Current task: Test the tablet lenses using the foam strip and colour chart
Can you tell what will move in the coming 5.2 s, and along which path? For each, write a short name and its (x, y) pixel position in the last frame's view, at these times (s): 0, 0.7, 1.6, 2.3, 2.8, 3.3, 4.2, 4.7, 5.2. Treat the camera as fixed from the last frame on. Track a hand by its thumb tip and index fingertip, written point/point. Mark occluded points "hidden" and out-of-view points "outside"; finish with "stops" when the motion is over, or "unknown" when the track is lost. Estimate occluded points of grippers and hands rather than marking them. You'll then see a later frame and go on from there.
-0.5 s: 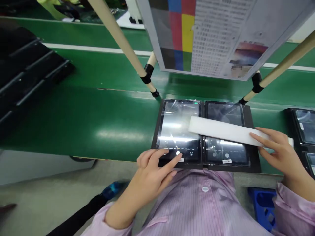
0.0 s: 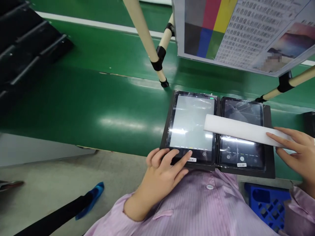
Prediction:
white foam strip: (256, 134) (254, 135) (250, 134) (255, 129) (283, 145) (303, 161) stops
black tablet: (192, 128) (192, 128) (192, 128) (192, 128) (192, 128) (186, 123) (231, 113) (237, 108) (245, 113)
left hand: (185, 170)/(191, 154) (226, 172)/(235, 163) (212, 174)/(229, 168) (188, 170)/(195, 159) (190, 161)/(190, 144) (164, 136)/(157, 119) (164, 144)/(161, 115) (214, 154)/(158, 114) (210, 157)/(159, 117)
right hand: (277, 144)/(267, 133) (275, 144)/(261, 136) (271, 144)/(256, 133) (276, 149)/(274, 135) (274, 168)/(272, 156) (272, 170)/(260, 152) outside/(278, 94) outside/(257, 107) outside/(256, 109)

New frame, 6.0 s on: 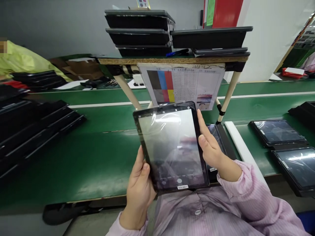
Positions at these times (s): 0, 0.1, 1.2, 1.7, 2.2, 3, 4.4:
black tablet: (172, 147) (173, 148) (168, 180) stops
black tablet: (215, 147) (215, 147) (216, 148) (178, 133) (174, 128) (174, 144) (215, 150)
left hand: (148, 160)/(139, 145) (150, 156)/(145, 144) (206, 157)/(193, 140) (177, 164)/(138, 147) (178, 161)/(135, 145) (146, 155)/(145, 143) (165, 152)/(165, 148)
right hand: (197, 135)/(194, 110) (210, 128)/(206, 109) (225, 136)/(221, 132) (205, 128)/(187, 136) (202, 128)/(185, 131) (205, 137)/(198, 109) (228, 145)/(220, 142)

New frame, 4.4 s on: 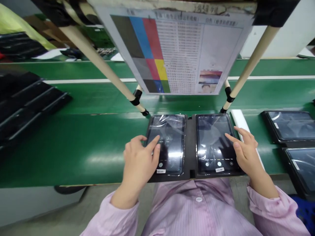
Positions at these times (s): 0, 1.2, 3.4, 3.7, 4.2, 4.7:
black tablet: (166, 145) (169, 147) (298, 114) stops
black tablet: (217, 144) (224, 147) outside stops
black tray: (191, 147) (196, 150) (302, 137) stops
left hand: (157, 144)/(159, 138) (147, 156)/(149, 145) (184, 138)/(186, 135) (185, 121)/(183, 119) (180, 121)/(181, 116) (159, 157)/(165, 153)
right hand: (234, 142)/(224, 136) (235, 139)/(232, 130) unknown

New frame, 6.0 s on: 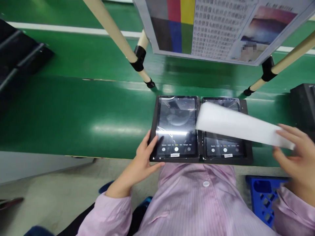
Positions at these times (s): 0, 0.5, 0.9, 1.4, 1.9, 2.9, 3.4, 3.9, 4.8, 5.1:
white foam strip: hidden (234, 126) (236, 128) (235, 127) (234, 126) (244, 123) (278, 128) (309, 155) stops
black tablet: (177, 128) (177, 128) (177, 128) (177, 128) (177, 128) (177, 128) (177, 128) (170, 122) (197, 96) (206, 91)
left hand: (162, 159)/(156, 136) (171, 164)/(175, 153) (170, 162)/(176, 152) (151, 161)/(159, 151) (148, 136)/(158, 132) (188, 157)/(197, 154) (180, 157)/(185, 148) (151, 138)/(144, 127) (145, 169)/(125, 117) (194, 157)/(112, 121)

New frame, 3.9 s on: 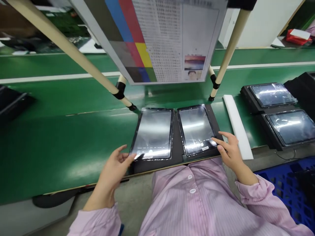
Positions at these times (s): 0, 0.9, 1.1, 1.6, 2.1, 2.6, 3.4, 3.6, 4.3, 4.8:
black tablet: (153, 134) (152, 104) (155, 100) (150, 100) (143, 122) (153, 136) stops
black tablet: (197, 130) (197, 130) (197, 130) (197, 130) (197, 130) (197, 130) (206, 126) (201, 127) (164, 98) (163, 98)
left hand: (136, 151)/(129, 144) (124, 153)/(108, 126) (167, 147)/(99, 127) (164, 146)/(105, 128) (117, 148)/(111, 129) (127, 147)/(127, 134) (190, 136)/(182, 127) (187, 134)/(175, 124) (168, 142)/(102, 124) (175, 143)/(105, 124)
right hand: (218, 144)/(211, 139) (195, 105)/(169, 111) (196, 100)/(167, 107) (193, 100)/(164, 106) (185, 101)/(184, 58) (213, 104)/(209, 87) (215, 112)/(213, 115) (209, 116)/(212, 111) (198, 99)/(174, 109) (198, 96)/(171, 101)

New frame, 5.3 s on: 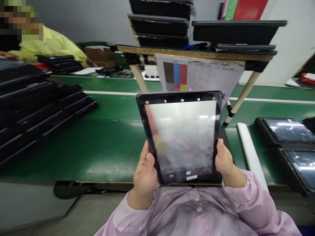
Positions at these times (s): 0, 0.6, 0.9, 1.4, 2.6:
black tablet: (182, 138) (211, 151) (215, 153) (215, 152) (215, 157)
black tray: (212, 178) (212, 178) (212, 178) (212, 178) (198, 155)
left hand: (150, 151)/(151, 134) (190, 147)/(188, 140) (198, 154)/(194, 141) (168, 154)/(169, 149) (153, 159)/(155, 160)
right hand: (221, 135)/(201, 125) (242, 132)/(230, 123) (230, 138)/(223, 132) (227, 153)/(220, 145) (227, 148)/(227, 149)

